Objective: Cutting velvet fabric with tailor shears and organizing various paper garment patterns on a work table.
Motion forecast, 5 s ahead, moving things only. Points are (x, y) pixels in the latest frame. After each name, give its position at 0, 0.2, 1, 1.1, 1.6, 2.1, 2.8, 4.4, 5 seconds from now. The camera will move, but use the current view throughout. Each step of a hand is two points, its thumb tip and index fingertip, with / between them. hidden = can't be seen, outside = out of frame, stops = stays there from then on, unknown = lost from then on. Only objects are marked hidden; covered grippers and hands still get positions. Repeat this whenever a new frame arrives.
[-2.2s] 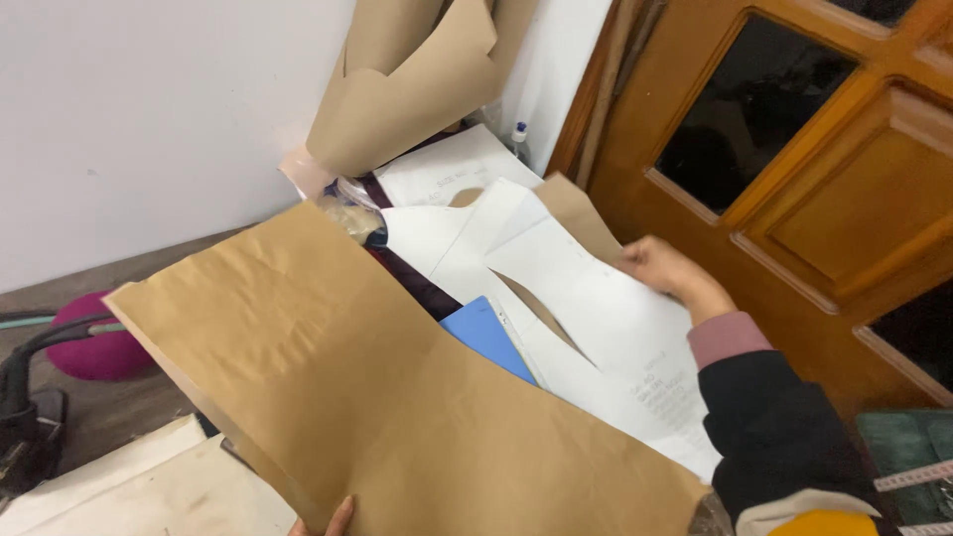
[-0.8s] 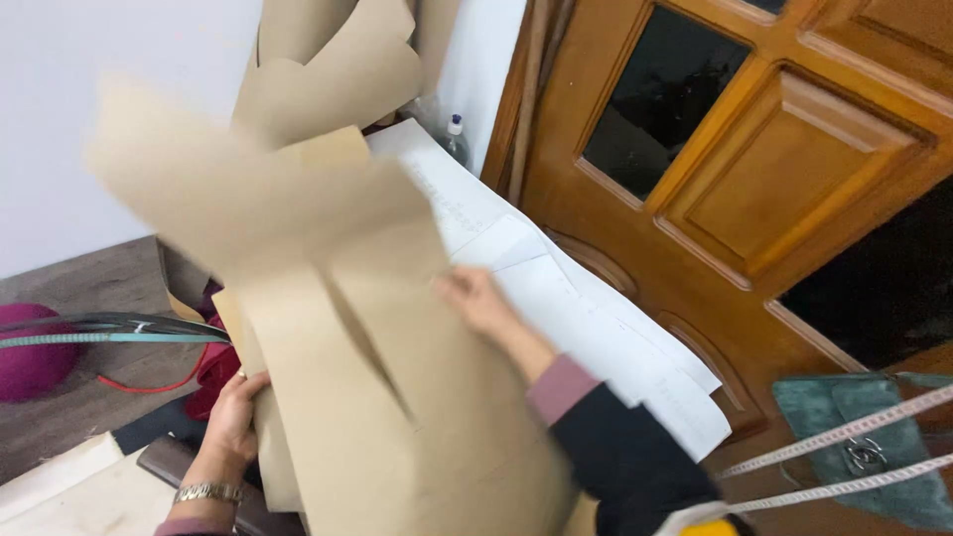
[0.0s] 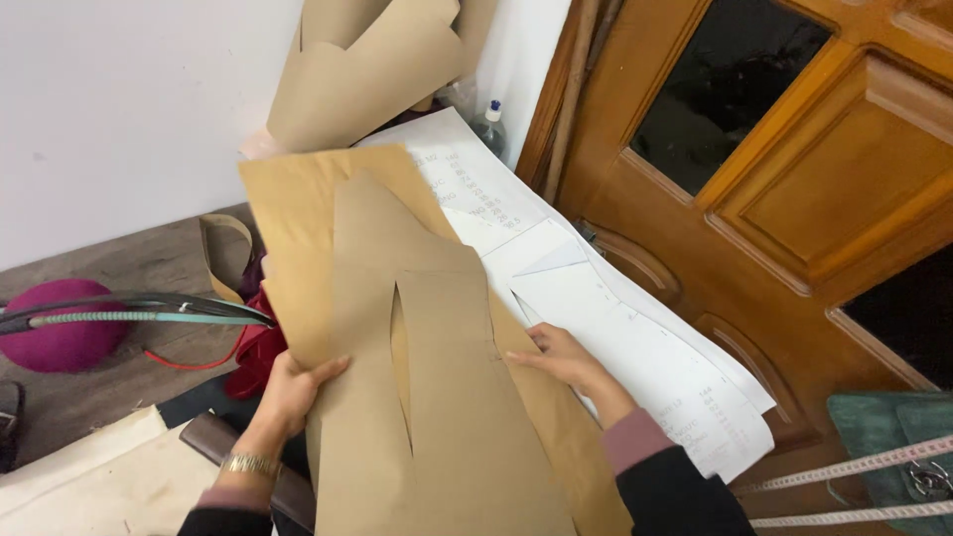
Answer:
large golden-brown paper pattern: (310, 261) (261, 273) (578, 319) (557, 342) (579, 287) (355, 217) (203, 390) stops
tan paper pattern with dart slit: (432, 380) (425, 388) (418, 281) (424, 310) (412, 265) (503, 318) (410, 462) stops
white paper pattern with brown back: (625, 342) (625, 342) (673, 329) (641, 329) (702, 184) (706, 221) outside outside outside
left hand: (348, 362)/(344, 349) (322, 383)/(319, 369) (306, 272)/(278, 259) (325, 306)/(301, 302) (316, 288)/(301, 277) (419, 306)/(389, 307) outside outside outside
right hand: (508, 354)/(519, 346) (542, 390)/(553, 382) (643, 294)/(633, 294) (619, 317)/(627, 313) (813, 231)/(816, 206) (783, 95)/(786, 90) (312, 436)/(314, 452) outside outside

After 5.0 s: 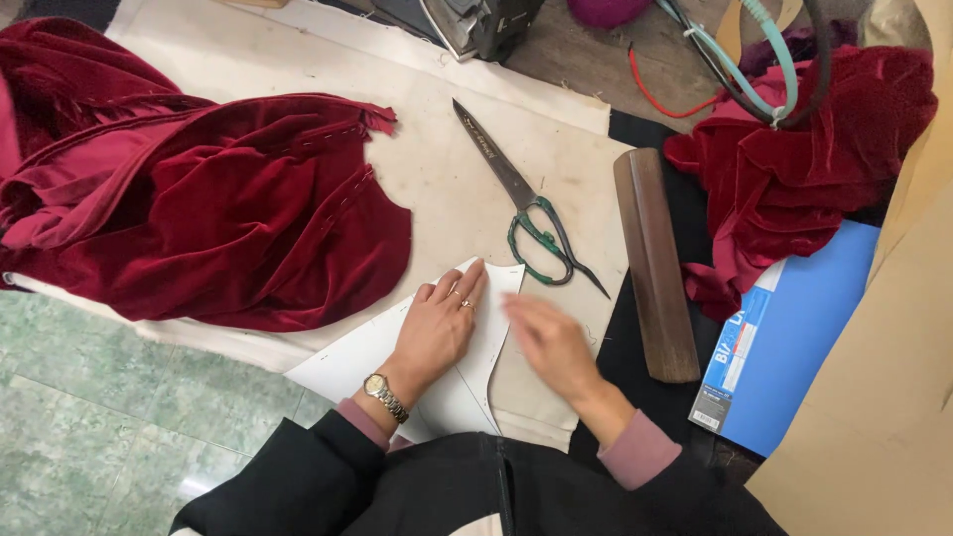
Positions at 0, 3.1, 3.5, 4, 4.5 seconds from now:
tan paper pattern with dart slit: (886, 424) outside (904, 359) outside (856, 441)
white paper pattern with brown back: (417, 372) (472, 297) (454, 384) (510, 393) (318, 485)
left hand: (463, 314)/(483, 274) (467, 287)/(447, 260) (468, 292)/(449, 290) (483, 284)/(477, 311) (200, 257)/(221, 328)
right hand: (512, 322)/(500, 310) (886, 258)/outside (911, 260)/outside outside outside

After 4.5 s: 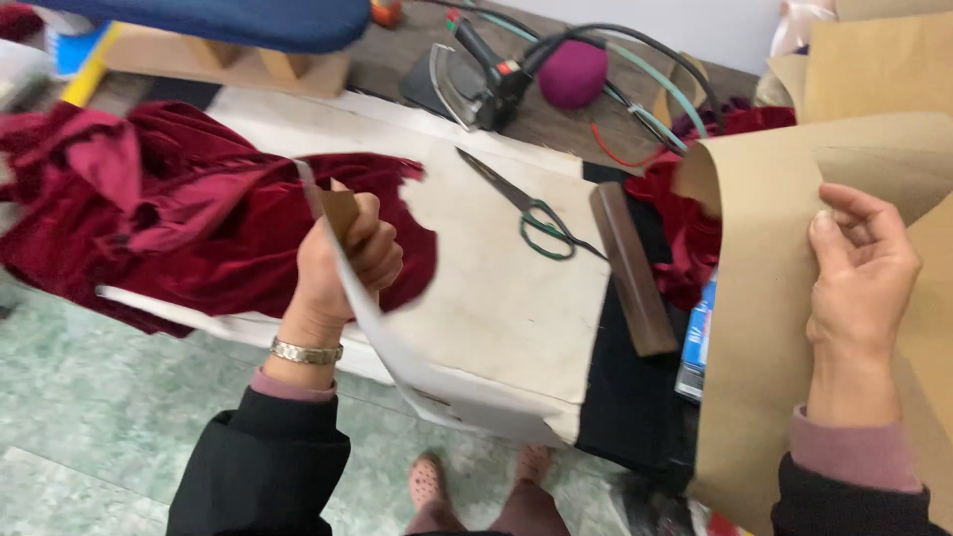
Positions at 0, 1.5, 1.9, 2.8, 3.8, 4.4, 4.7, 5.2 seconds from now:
tan paper pattern with dart slit: (774, 313) (524, 391) (528, 393) (374, 425) (462, 396) (564, 411) (561, 376) (571, 364)
white paper pattern with brown back: (410, 365) (358, 413) (321, 433) (338, 428) (335, 424) (443, 347) (456, 355) (447, 347)
left hand: (353, 195)/(355, 246) (393, 277)/(391, 357) (324, 279)/(324, 349) (376, 295)/(399, 292) (209, 511)/outside (389, 325)/(392, 321) (406, 328)/(413, 305) (529, 335)/(528, 300)
right hand: (819, 219)/(828, 194) (520, 397)/(529, 415) (550, 350)/(582, 320) (355, 367)/(359, 364) (506, 394)/(501, 377) (601, 316)/(606, 321) (577, 313)/(591, 320) (570, 321)/(587, 302)

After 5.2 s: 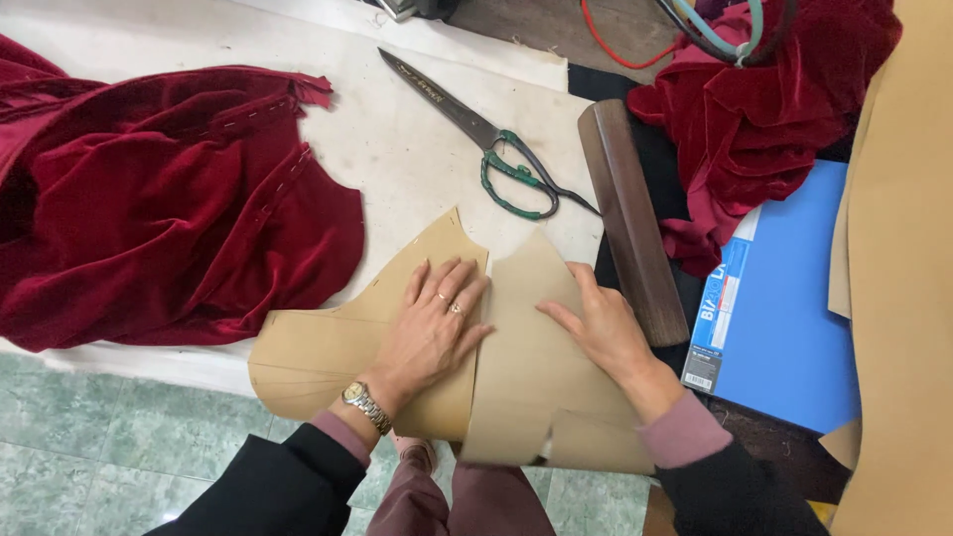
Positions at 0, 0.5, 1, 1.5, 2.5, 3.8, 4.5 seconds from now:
tan paper pattern with dart slit: (543, 380) (545, 368) (534, 362) (535, 360) (537, 365) (533, 356) (533, 355)
left hand: (489, 331)/(486, 282) (494, 328)/(493, 274) (489, 318)/(495, 277) (486, 314)/(494, 275) (484, 319)/(492, 279) (483, 309)/(494, 274) (485, 312)/(495, 274)
right hand: (543, 305)/(565, 276) (553, 282)/(568, 270) (559, 279)/(569, 276) (559, 276)/(568, 277) (527, 222)/(535, 200) (552, 271)/(556, 283) (551, 270)/(554, 281)

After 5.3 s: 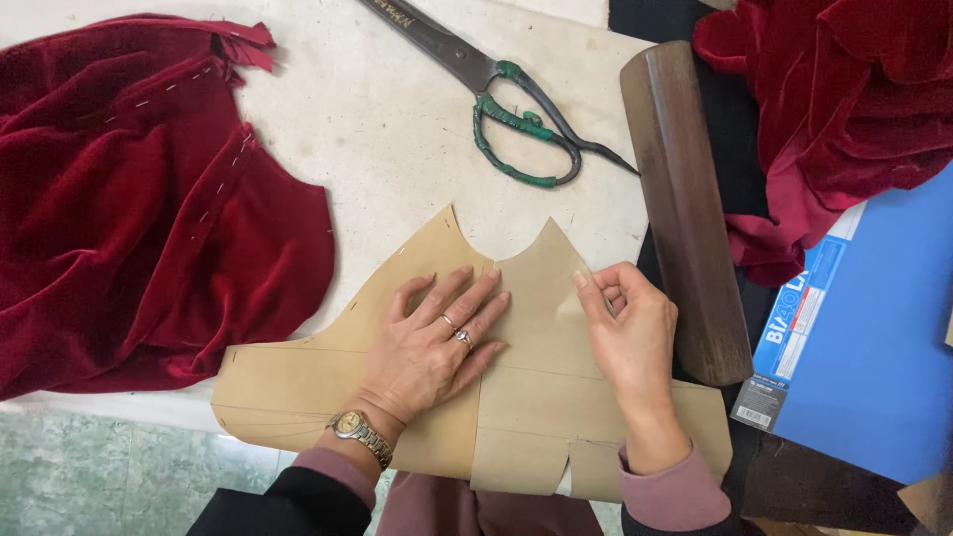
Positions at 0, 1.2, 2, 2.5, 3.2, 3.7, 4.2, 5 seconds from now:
tan paper pattern with dart slit: (558, 402) (558, 401) (583, 423) (591, 421) stops
left hand: (500, 341)/(509, 296) (500, 341)/(511, 295) (497, 341)/(509, 299) (507, 342)/(513, 293) (503, 342)/(509, 294) (479, 304)/(475, 238) (471, 304)/(481, 255) (470, 304)/(495, 273)
right hand: (584, 278)/(588, 293) (582, 279)/(596, 284) (510, 319)/(506, 277) (519, 318)/(508, 281) stops

